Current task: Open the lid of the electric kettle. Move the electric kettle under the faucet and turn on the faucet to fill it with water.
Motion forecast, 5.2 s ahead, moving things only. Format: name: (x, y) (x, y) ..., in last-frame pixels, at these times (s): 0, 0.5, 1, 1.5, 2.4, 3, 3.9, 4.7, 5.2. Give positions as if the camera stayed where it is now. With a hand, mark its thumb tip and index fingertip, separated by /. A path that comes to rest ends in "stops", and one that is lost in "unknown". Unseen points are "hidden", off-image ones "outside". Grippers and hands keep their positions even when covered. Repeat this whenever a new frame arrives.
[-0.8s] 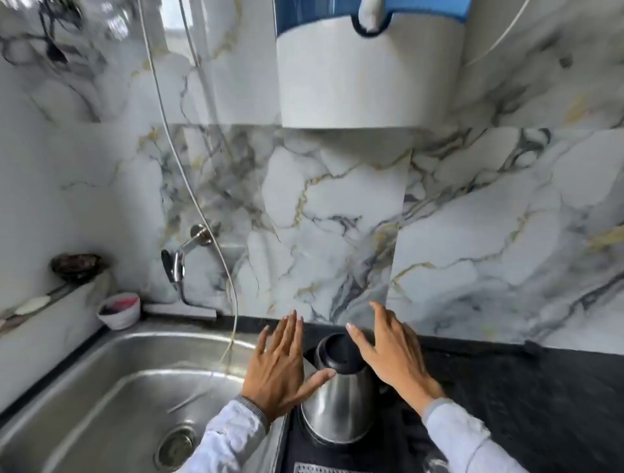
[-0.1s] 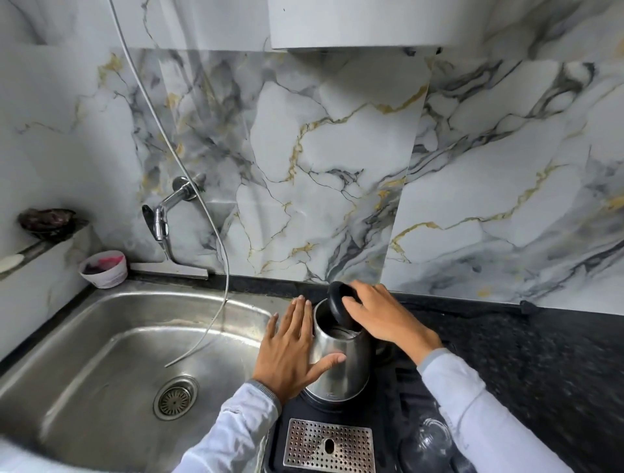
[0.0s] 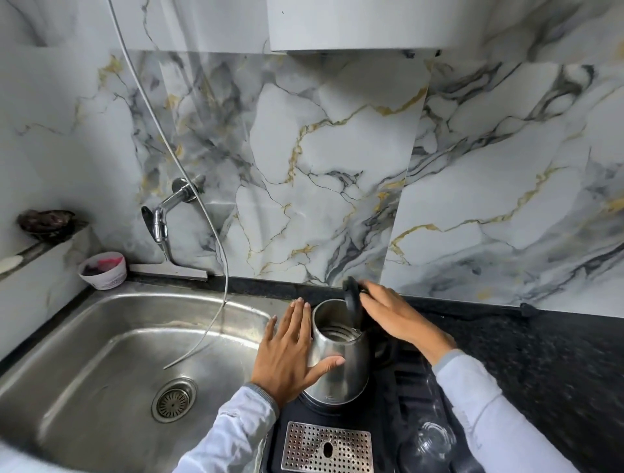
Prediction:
stainless steel electric kettle with black hinged lid: (339, 356) (342, 352) (330, 347) (235, 292) (159, 277) (148, 268) (149, 275) stops
left hand: (341, 359)/(306, 305) (341, 357)/(305, 302) (330, 353)/(295, 300) (242, 297)/(213, 257) (173, 240)/(153, 251) (160, 243)/(155, 225) (156, 280)/(139, 244) (157, 281)/(140, 246) (150, 228)/(152, 214)
right hand: (356, 293)/(348, 293) (338, 322)/(360, 307) (341, 316)/(359, 314) (262, 260)/(280, 264) (177, 257)/(197, 258) (166, 245)/(189, 247) (168, 253)/(188, 254) (166, 253)/(189, 255) (166, 254)/(184, 254)

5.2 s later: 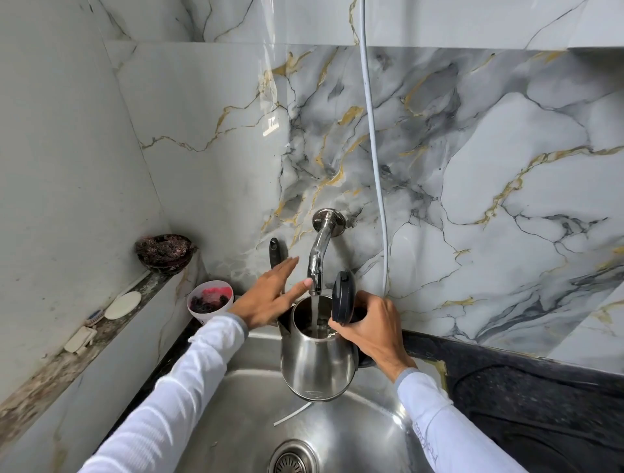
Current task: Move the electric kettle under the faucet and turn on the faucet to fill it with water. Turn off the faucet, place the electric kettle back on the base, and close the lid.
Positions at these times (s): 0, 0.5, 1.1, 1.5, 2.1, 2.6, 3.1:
stainless steel electric kettle with black hinged lid: (319, 351) (319, 351) (336, 369) (437, 438) outside outside outside
left hand: (311, 281)/(300, 256) (317, 284)/(314, 277) (334, 371)/(302, 299) (436, 453)/(379, 342) outside/(550, 403) outside/(556, 426) outside/(609, 425)
right hand: (330, 317)/(350, 317) (328, 315)/(350, 317) (346, 331)/(370, 331) (458, 389)/(479, 383) outside outside outside

